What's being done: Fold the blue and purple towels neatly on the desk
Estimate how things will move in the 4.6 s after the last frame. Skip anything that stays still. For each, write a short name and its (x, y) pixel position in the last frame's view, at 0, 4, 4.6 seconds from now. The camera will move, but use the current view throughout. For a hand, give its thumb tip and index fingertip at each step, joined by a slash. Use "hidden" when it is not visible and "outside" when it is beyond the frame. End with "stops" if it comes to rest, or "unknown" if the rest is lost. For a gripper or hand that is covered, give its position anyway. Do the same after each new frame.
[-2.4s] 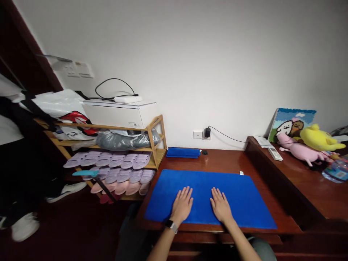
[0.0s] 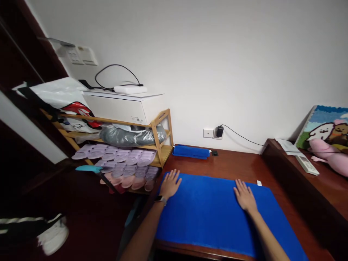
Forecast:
blue towel: (217, 212) (176, 220) (167, 223)
left hand: (181, 179)/(180, 171) (138, 237)/(140, 239) (134, 245)/(137, 245)
right hand: (235, 189)/(236, 181) (168, 179)/(167, 179) (164, 182)/(164, 182)

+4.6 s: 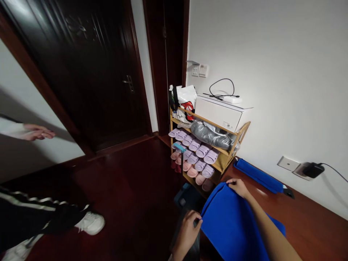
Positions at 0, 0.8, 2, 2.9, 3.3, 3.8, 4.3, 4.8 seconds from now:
blue towel: (231, 226) outside (284, 251) (285, 247) (285, 247) (285, 247) (285, 247) (290, 255)
left hand: (199, 220)/(202, 222) (289, 196)/(274, 187) (258, 189)/(260, 188) (266, 200)/(267, 191) (269, 215)/(270, 205) (280, 247)/(284, 234) (249, 227)/(247, 216) (251, 238)/(248, 224)
right hand: (228, 185)/(226, 184) outside (321, 233)/(316, 229) (308, 230)/(313, 225) (284, 227)/(284, 217) outside/(296, 246) outside outside

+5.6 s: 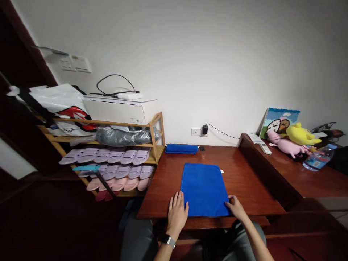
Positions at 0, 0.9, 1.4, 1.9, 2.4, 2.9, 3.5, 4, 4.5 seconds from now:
left hand: (186, 202)/(184, 193) (192, 196)/(191, 186) (200, 176)/(198, 168) (195, 172)/(193, 166) (195, 180)/(193, 171) (191, 179)/(188, 171) (191, 179)/(188, 171) (191, 179)/(188, 171) (199, 170)/(198, 164)
right hand: (226, 201)/(228, 198) (214, 198)/(215, 188) (205, 175)/(207, 168) (214, 173)/(217, 168) (209, 179)/(211, 173) unknown

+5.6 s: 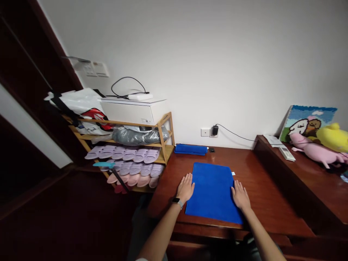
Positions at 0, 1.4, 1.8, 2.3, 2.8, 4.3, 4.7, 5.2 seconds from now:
left hand: (194, 183)/(194, 174) (205, 197)/(203, 187) (198, 198)/(196, 187) (211, 194)/(209, 184) (205, 194)/(203, 183) (211, 190)/(210, 181) (196, 189)/(195, 179) (205, 175)/(203, 167)
right hand: (231, 188)/(234, 182) (212, 196)/(214, 187) (223, 197)/(226, 188) (216, 194)/(218, 185) (223, 195)/(226, 186) (216, 188)/(218, 180) (226, 188)/(229, 181) (213, 173)/(215, 167)

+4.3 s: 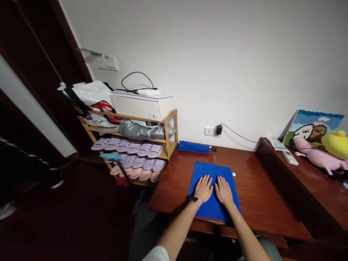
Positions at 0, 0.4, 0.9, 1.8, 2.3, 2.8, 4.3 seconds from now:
blue towel: (214, 189) (214, 189) (214, 189) (214, 189) (233, 196) (238, 182) hidden
left hand: (212, 187)/(211, 179) (198, 186)/(196, 176) (206, 172)/(205, 165) (173, 176)/(173, 170) stops
right hand: (217, 186)/(219, 179) (227, 187)/(230, 181) (214, 171)/(216, 166) (223, 200)/(222, 194) (241, 190)/(241, 185) (241, 188)/(240, 183) unknown

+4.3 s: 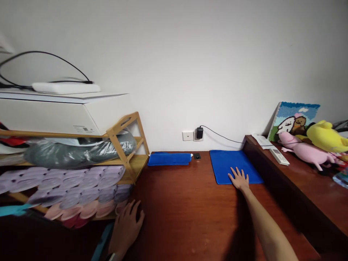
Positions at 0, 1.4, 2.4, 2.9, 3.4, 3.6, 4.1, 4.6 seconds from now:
blue towel: (170, 158) (170, 161) (195, 168) (174, 204) (211, 234) (206, 255) outside outside
left hand: (140, 212)/(141, 201) (138, 216)/(140, 205) (138, 215)/(140, 203) (139, 214)/(142, 204) (192, 209)/(192, 192) (199, 218)/(194, 200) (162, 254)/(161, 223) outside/(213, 234)

